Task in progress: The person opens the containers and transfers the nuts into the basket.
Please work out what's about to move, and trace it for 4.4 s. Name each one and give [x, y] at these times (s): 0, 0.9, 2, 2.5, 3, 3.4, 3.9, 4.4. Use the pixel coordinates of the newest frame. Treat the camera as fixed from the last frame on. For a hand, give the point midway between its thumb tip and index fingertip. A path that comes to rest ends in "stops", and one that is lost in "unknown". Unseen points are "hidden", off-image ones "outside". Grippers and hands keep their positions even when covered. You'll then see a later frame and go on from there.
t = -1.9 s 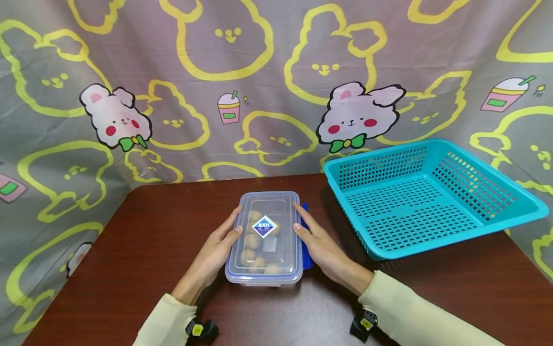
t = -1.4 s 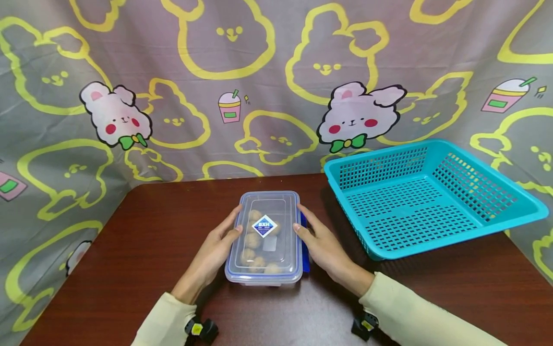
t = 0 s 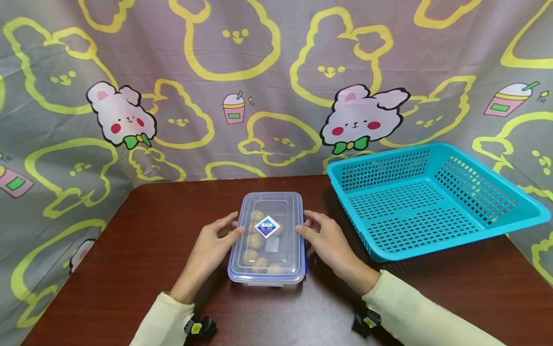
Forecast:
clear plastic lid with blue seal: [268, 235] [268, 234] [268, 229] [269, 219] [267, 207] [263, 202] [263, 215] [262, 219]
left hand: [239, 220] [241, 224] [239, 221] [239, 213] [234, 212] [229, 217] stops
right hand: [300, 220] [299, 220] [298, 212] [301, 205] [302, 200] [301, 202] [299, 210] [300, 217]

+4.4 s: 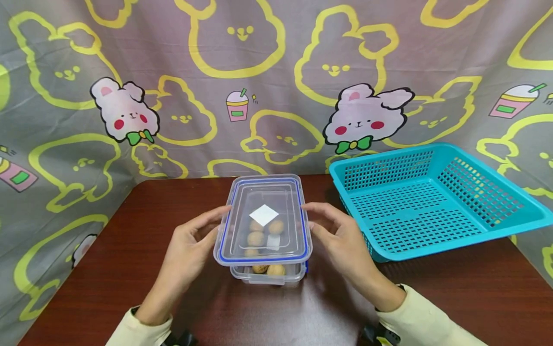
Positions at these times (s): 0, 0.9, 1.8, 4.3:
clear plastic lid with blue seal: [264, 217] [245, 229] [195, 242] [180, 249]
left hand: [229, 217] [209, 221] [162, 233] [152, 234]
right hand: [302, 216] [285, 218] [235, 231] [200, 233]

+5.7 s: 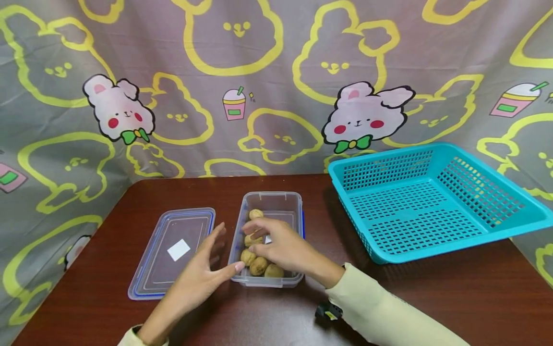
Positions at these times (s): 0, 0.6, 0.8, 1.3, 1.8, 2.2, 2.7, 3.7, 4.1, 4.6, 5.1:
walnut: [248, 257] [248, 257] [248, 257] [248, 257] [245, 266] [245, 270] [244, 271] [272, 240] [306, 215] [346, 171] [358, 171]
left hand: [232, 242] [246, 248] stops
right hand: [244, 240] [250, 248] [250, 250] [246, 252] [244, 260] [245, 270] [246, 272] [268, 240] [300, 214] [344, 169] [356, 169]

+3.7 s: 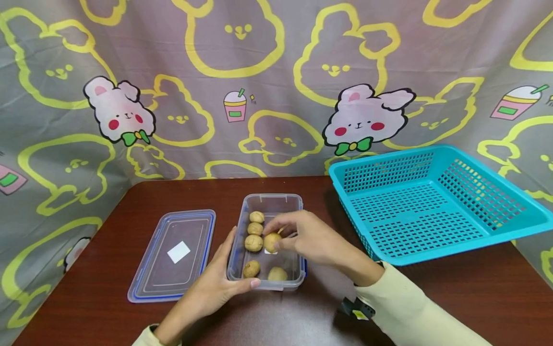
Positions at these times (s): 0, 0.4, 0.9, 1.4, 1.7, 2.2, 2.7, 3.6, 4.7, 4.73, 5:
walnut: [273, 242] [308, 218] [347, 173] [358, 173] [357, 186] [357, 197] stops
right hand: [269, 242] [301, 216] [345, 171] [357, 171] [355, 184] [354, 197] [359, 193] [341, 183] [267, 248] [266, 249] [258, 253]

